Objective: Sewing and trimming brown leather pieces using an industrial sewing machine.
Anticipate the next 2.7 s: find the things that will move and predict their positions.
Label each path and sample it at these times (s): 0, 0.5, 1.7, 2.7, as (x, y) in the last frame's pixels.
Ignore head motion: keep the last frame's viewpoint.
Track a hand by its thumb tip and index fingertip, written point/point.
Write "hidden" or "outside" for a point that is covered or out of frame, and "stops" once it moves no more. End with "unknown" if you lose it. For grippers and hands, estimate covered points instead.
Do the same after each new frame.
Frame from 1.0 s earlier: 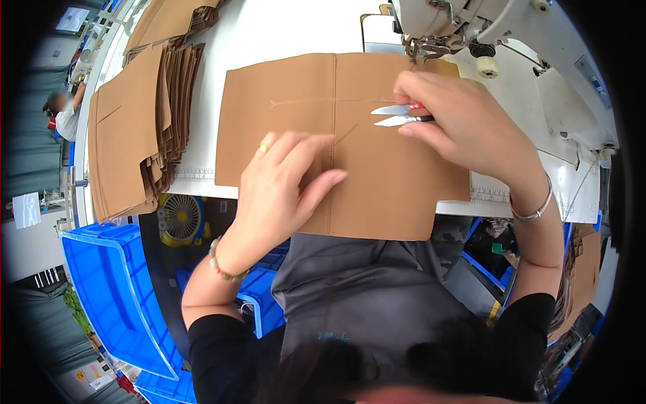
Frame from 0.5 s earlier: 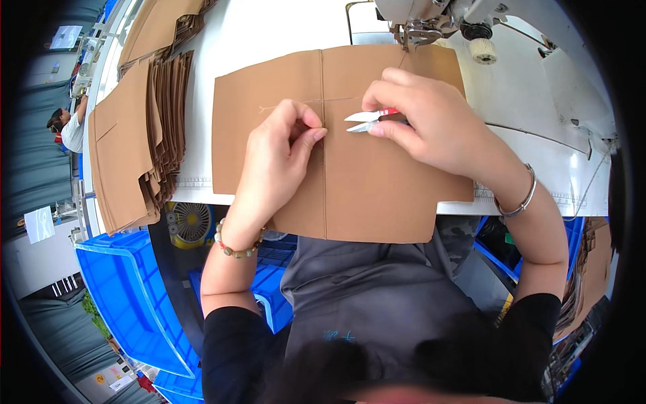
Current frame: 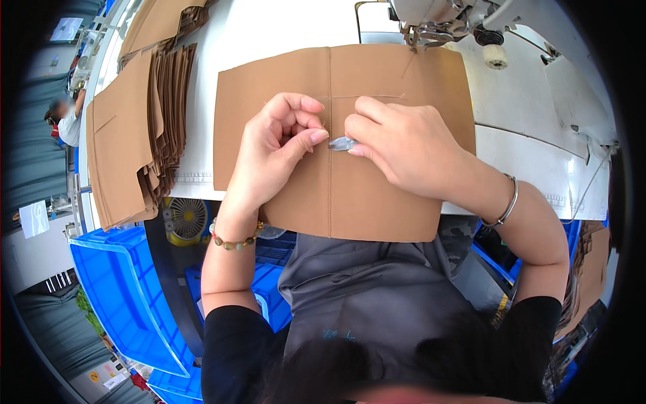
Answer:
brown leather panel with center seam: (335, 141) (335, 141) (339, 148) (361, 117)
red-handled thread snips: (350, 144) (355, 138) (370, 124) (400, 144)
left hand: (320, 130)/(318, 109) (278, 160)/(268, 145) (247, 166)/(252, 172) (245, 66)/(222, 67)
right hand: (357, 149)/(367, 138) (366, 144)/(370, 135) (377, 129)/(382, 118) (390, 167)/(395, 138)

